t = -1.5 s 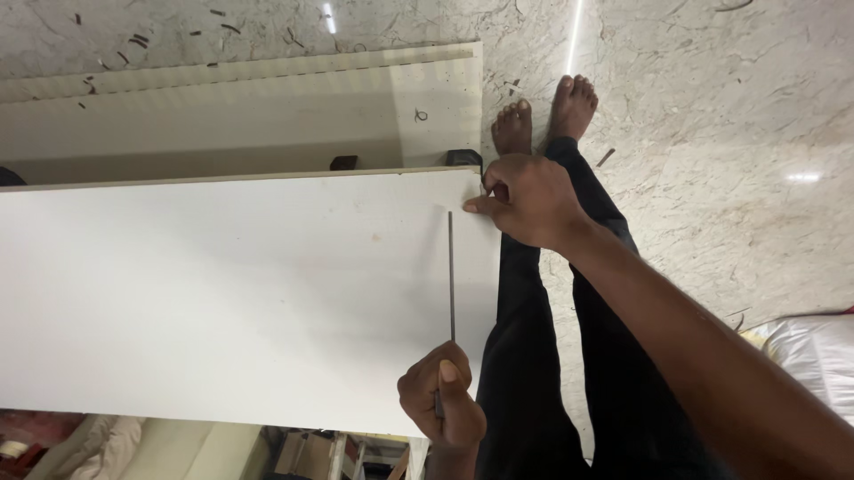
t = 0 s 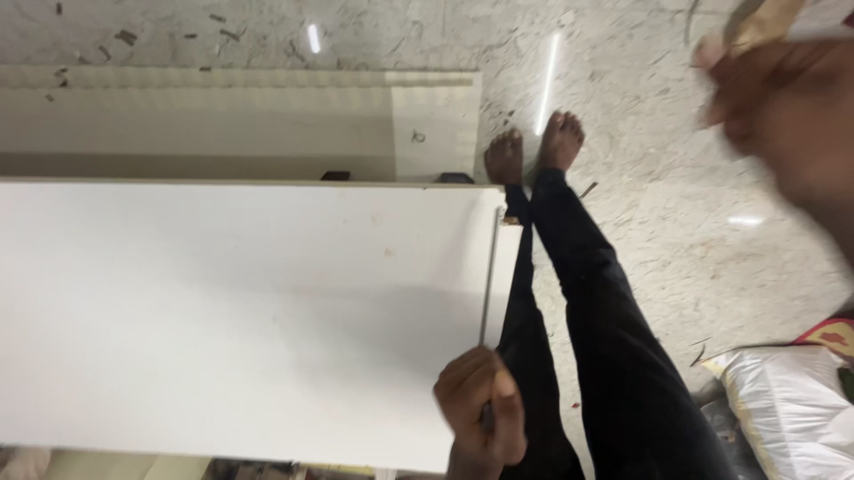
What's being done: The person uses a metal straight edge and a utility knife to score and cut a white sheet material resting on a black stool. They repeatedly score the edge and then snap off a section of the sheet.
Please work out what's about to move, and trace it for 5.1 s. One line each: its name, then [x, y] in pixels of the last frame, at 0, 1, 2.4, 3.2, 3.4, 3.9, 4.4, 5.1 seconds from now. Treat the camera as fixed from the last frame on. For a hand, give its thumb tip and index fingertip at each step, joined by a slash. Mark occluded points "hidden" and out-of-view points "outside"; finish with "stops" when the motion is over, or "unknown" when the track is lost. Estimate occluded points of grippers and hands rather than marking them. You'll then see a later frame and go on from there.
thin dark metal blade: [487, 307] [497, 307] [512, 323] [515, 332] [513, 334] [517, 328] [508, 329] [529, 307]
left hand: [505, 367]/[499, 407] [502, 337]/[506, 369] [525, 352]/[528, 395] [498, 391]/[502, 440] [497, 392]/[501, 441] [503, 387]/[510, 434] [492, 387]/[499, 432] [539, 349]/[537, 387]
right hand: [623, 151]/[620, 163] [434, 294]/[487, 282] [450, 306]/[493, 317] [507, 209]/[526, 209] [520, 211]/[535, 216] [586, 183]/[576, 189] [518, 211]/[525, 217] [584, 253]/[582, 263]

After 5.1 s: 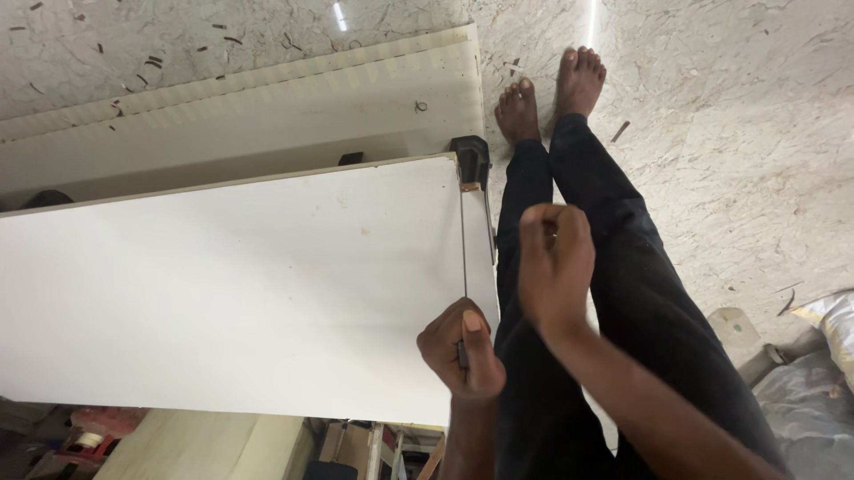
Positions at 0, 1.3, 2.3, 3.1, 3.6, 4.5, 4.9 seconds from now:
thin dark metal blade: [464, 273] [447, 271] [447, 262] [430, 233] [499, 277] [436, 324] [444, 339]
left hand: [469, 313]/[477, 349] [455, 301]/[464, 337] [452, 296]/[461, 324] [430, 244]/[452, 292] [512, 313]/[505, 366] [439, 372]/[456, 415] [452, 386]/[466, 428]
right hand: [531, 212]/[533, 222] [397, 244]/[426, 251] [386, 240]/[421, 249] [374, 223]/[415, 228] [596, 169]/[579, 218] [458, 183]/[469, 184] [463, 185]/[465, 187]

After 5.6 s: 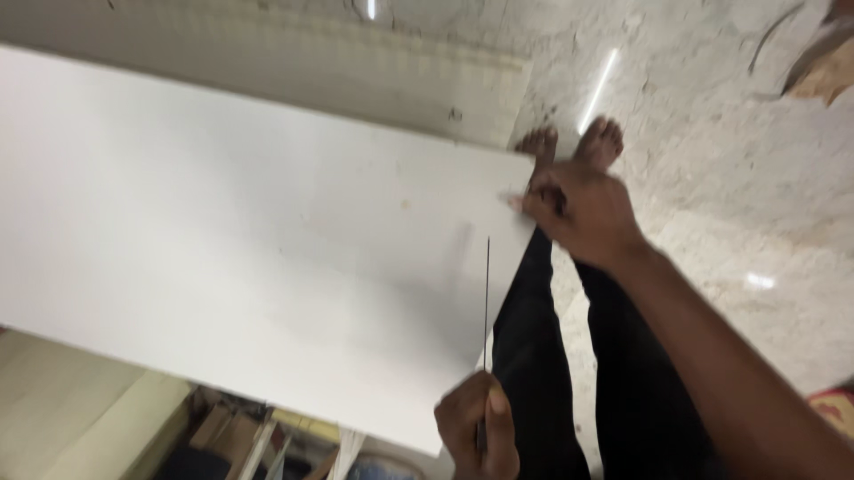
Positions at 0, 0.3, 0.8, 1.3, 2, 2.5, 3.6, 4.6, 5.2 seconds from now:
thin dark metal blade: [486, 336] [483, 334] [523, 297] [535, 283] [534, 282] [527, 281] [524, 273] [531, 275] [534, 266]
left hand: [496, 382]/[489, 426] [492, 388]/[491, 426] [527, 342]/[517, 384] [544, 337]/[532, 364] [541, 338]/[531, 363] [537, 334]/[526, 359] [529, 329]/[518, 355] [545, 325]/[533, 351] [547, 321]/[536, 344]
right hand: [519, 201]/[543, 196] [521, 187]/[536, 192] [585, 202]/[545, 221] [500, 203]/[498, 219] [489, 207]/[497, 208] [489, 208]/[496, 211] [490, 200]/[492, 215] [492, 203]/[501, 210] [485, 204]/[495, 207]

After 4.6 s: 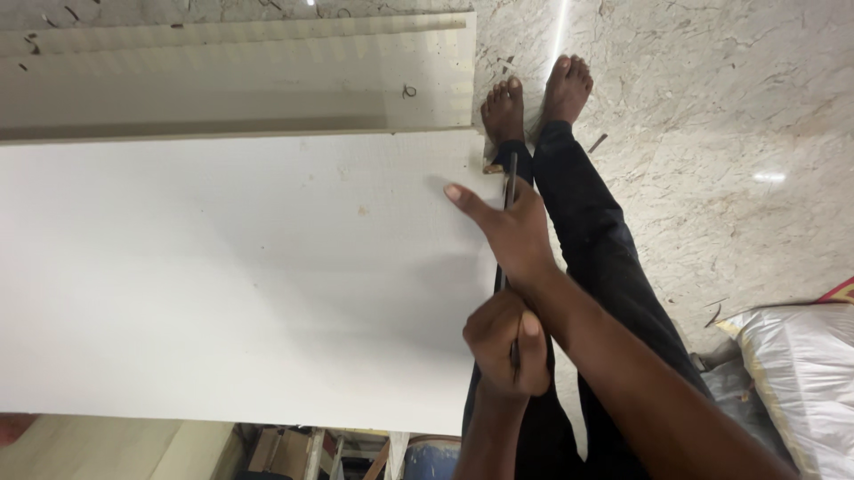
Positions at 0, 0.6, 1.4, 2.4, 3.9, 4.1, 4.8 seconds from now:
thin dark metal blade: [508, 256] [510, 244] [508, 244] [509, 277] [505, 293] [504, 307] [513, 333]
left hand: [532, 309]/[528, 337] [534, 304]/[530, 327] [524, 303]/[531, 323] [538, 329]/[529, 351] [510, 331]/[517, 357] [506, 336]/[517, 358] [540, 380]/[532, 408]
right hand: [448, 187]/[463, 189] [440, 190]/[457, 187] [440, 186]/[481, 183] [440, 226]/[463, 217] [442, 235]/[470, 252] [432, 235]/[462, 236] [461, 282]/[478, 270]

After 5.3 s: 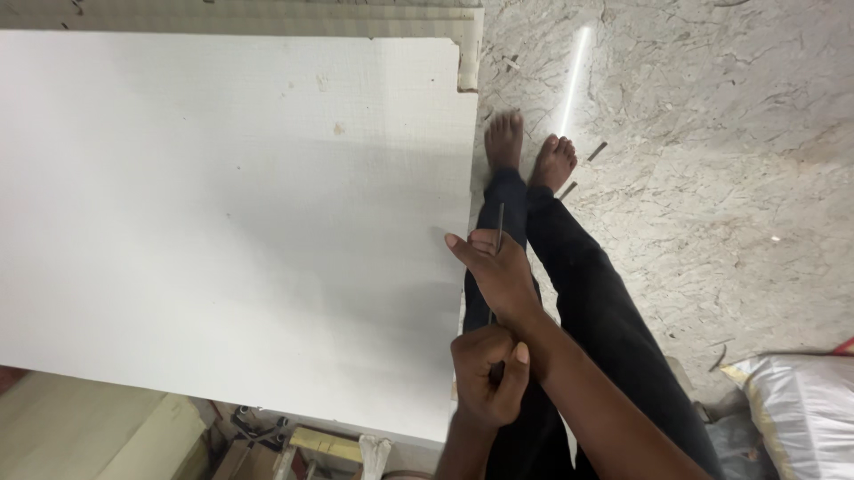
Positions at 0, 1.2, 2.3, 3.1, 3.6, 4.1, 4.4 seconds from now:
thin dark metal blade: [496, 291] [458, 268] [457, 263] [459, 296] [461, 289] [459, 312] [459, 337]
left hand: [523, 343]/[509, 373] [468, 294]/[466, 327] [471, 312]/[465, 339] [464, 337]/[463, 365] [462, 327]/[463, 358] [459, 346]/[463, 370] [463, 353]/[470, 378]
right hand: [447, 237]/[471, 255] [404, 193]/[432, 204] [413, 212]/[441, 227] [414, 237]/[446, 257] [420, 245]/[448, 262] [412, 253]/[447, 257] [407, 260]/[436, 246]

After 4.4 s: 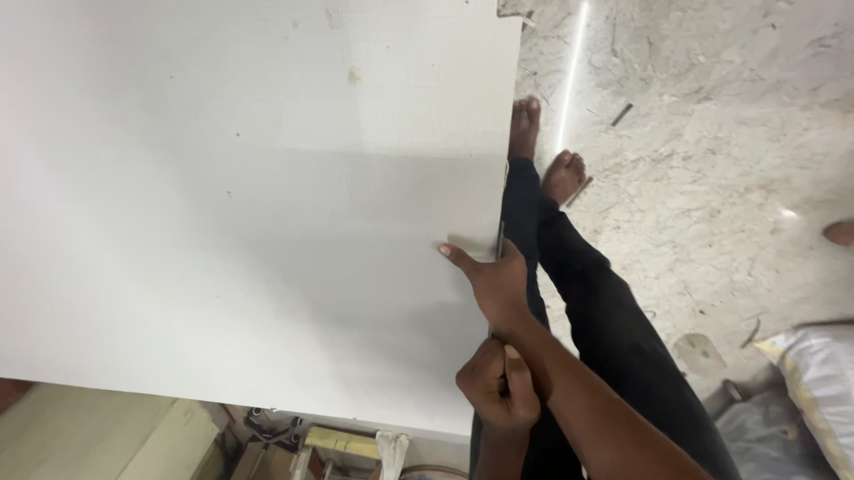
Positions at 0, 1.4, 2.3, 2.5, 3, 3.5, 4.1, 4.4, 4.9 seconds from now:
thin dark metal blade: [499, 304] [456, 286] [481, 245] [483, 242] [498, 238] [518, 324] [494, 308] [491, 300] [483, 297]
left hand: [511, 319]/[520, 350] [449, 336]/[441, 382] [496, 298]/[479, 332] [501, 292]/[489, 325] [519, 283]/[514, 321] [537, 375]/[525, 405] [509, 354]/[508, 377] [503, 348]/[503, 371] [490, 347]/[491, 372]
right hand: [429, 220]/[459, 206] [492, 160]/[498, 171] [495, 183]/[492, 192] [443, 187]/[475, 213] [448, 185]/[487, 208] [475, 277]/[490, 264] [443, 279]/[461, 269] [440, 263]/[460, 259] [435, 260]/[460, 262]

